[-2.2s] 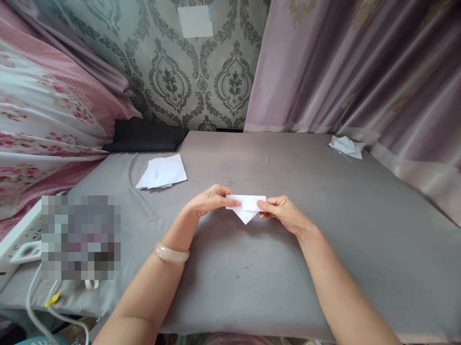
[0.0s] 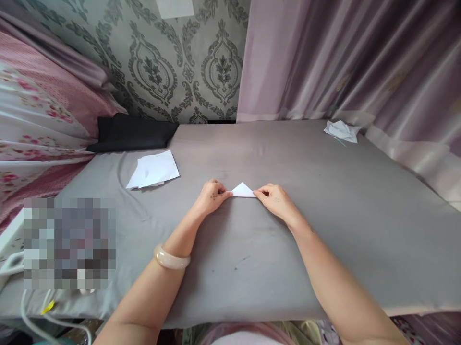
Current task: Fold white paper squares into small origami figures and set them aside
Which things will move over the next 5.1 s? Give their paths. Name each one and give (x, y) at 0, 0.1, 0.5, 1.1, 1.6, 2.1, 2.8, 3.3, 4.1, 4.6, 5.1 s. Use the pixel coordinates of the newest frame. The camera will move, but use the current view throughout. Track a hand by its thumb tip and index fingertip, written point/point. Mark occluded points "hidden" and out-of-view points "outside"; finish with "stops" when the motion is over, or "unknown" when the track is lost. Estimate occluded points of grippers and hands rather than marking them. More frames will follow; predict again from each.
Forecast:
folded white origami paper: (243, 191) (243, 190) (242, 190) (243, 191) (245, 191) (244, 189) (241, 190) (242, 191) (246, 182) (247, 198) (239, 195)
left hand: (232, 193)/(228, 197) (232, 192)/(227, 196) (230, 190)/(226, 195) (230, 191)/(227, 194) (230, 194)/(240, 190) (235, 206)/(237, 206) (222, 210)/(229, 207) (232, 199)/(228, 202) (236, 189)/(237, 196) (239, 190)/(242, 187) (236, 187)/(239, 189)
right hand: (255, 191)/(255, 197) (255, 191)/(255, 197) (254, 191)/(256, 197) (255, 191)/(257, 197) (258, 192)/(262, 196) (244, 205)/(236, 200) (243, 204)/(243, 193) (258, 199)/(257, 194) (252, 184)/(250, 177) (245, 194)/(243, 196) (248, 195)/(247, 195)

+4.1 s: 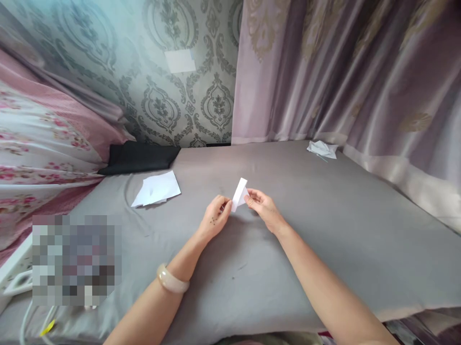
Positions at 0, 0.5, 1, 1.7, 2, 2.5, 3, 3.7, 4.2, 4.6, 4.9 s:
folded white origami paper: (240, 195) (241, 208) (234, 205) (233, 202) (233, 202) (234, 207) (234, 208) (233, 218) (235, 219) (234, 224) (235, 225)
left hand: (231, 202)/(233, 208) (234, 201)/(237, 199) (230, 198)/(233, 200) (232, 199)/(235, 195) (233, 200)/(236, 196) (235, 202)/(239, 198) (235, 202)/(237, 199) (230, 199)/(234, 200) (232, 201)/(233, 205) stops
right hand: (245, 196)/(243, 191) (239, 205)/(238, 207) (241, 205)/(240, 205) (240, 209)/(231, 194) (239, 209)/(231, 196) (237, 203)/(233, 200) (239, 202)/(233, 203) (233, 204)/(235, 203) (235, 204)/(235, 205) (237, 207)/(231, 208) (237, 210)/(230, 206)

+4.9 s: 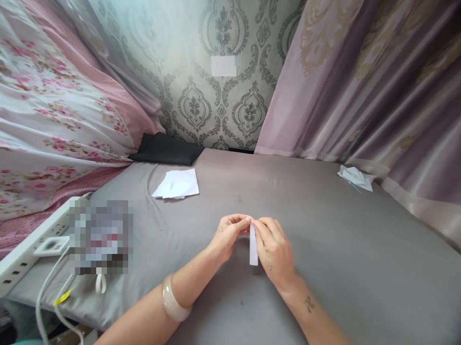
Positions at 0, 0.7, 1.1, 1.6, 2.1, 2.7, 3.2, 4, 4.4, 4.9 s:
folded white origami paper: (254, 244) (248, 243) (253, 245) (253, 246) (253, 248) (266, 241) (259, 218) (255, 225) (257, 225) (260, 231)
left hand: (254, 219)/(254, 224) (251, 220)/(249, 221) (257, 222)/(255, 225) (259, 222)/(256, 227) (257, 221)/(256, 226) (261, 233)/(267, 228) (259, 222)/(260, 223) (253, 216)/(254, 217) (254, 215)/(258, 218) (258, 221)/(261, 222)
right hand: (258, 228)/(250, 221) (259, 232)/(246, 224) (255, 224)/(248, 225) (254, 225)/(249, 229) (254, 228)/(253, 234) (260, 224)/(261, 227) (268, 216)/(262, 211) (258, 225)/(253, 226) (263, 225)/(258, 221) (263, 223)/(259, 223)

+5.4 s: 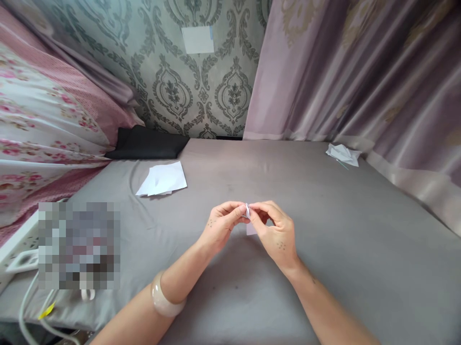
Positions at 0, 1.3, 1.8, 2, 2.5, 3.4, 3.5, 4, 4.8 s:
right hand: (252, 211)/(249, 210) (257, 218)/(240, 205) (257, 218)/(241, 214) (258, 218)/(242, 213) (256, 219)/(240, 212) (248, 212)/(245, 209) (251, 211)/(246, 209) (256, 208)/(254, 209) (253, 211)/(250, 209)

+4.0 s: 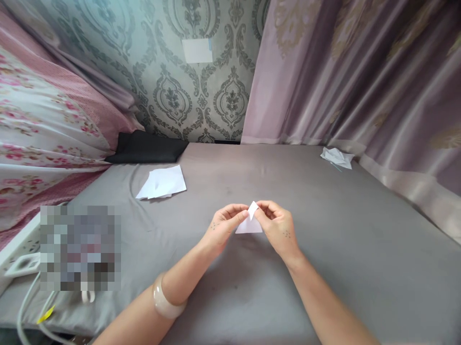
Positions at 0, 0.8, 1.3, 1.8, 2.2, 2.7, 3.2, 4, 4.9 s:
folded white origami paper: (249, 221) (250, 225) (246, 224) (245, 228) (242, 230) (245, 227) (246, 228) (250, 230) (246, 232)
left hand: (248, 211)/(250, 211) (249, 213)/(247, 214) (245, 208)/(242, 214) (243, 209)/(242, 213) (239, 208)/(239, 213) (242, 208)/(242, 208) (244, 210)/(243, 210) (247, 212)/(244, 208) (247, 206)/(242, 214)
right hand: (253, 209)/(252, 210) (251, 211)/(248, 210) (249, 212)/(243, 210) (246, 212)/(246, 212) (246, 214)/(238, 210) (248, 211)/(242, 207) (246, 209)/(245, 208) (248, 210)/(245, 213) (243, 211)/(240, 218)

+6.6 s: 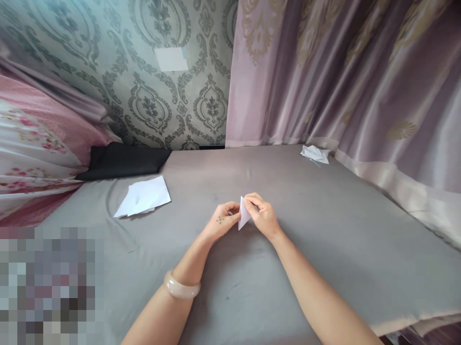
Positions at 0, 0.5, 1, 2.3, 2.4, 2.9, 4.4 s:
folded white origami paper: (243, 214) (240, 203) (234, 206) (248, 215) (248, 215) (246, 226) (245, 211)
left hand: (245, 214)/(245, 215) (236, 205)/(238, 206) (234, 204)/(236, 196) (250, 215)/(250, 203) (247, 214)/(249, 204) (250, 216)/(253, 218) (243, 206)/(240, 211)
right hand: (245, 201)/(241, 207) (240, 208)/(240, 205) (242, 211)/(236, 205) (251, 204)/(251, 213) (251, 204)/(251, 213) (246, 207)/(245, 214) (243, 209)/(240, 211)

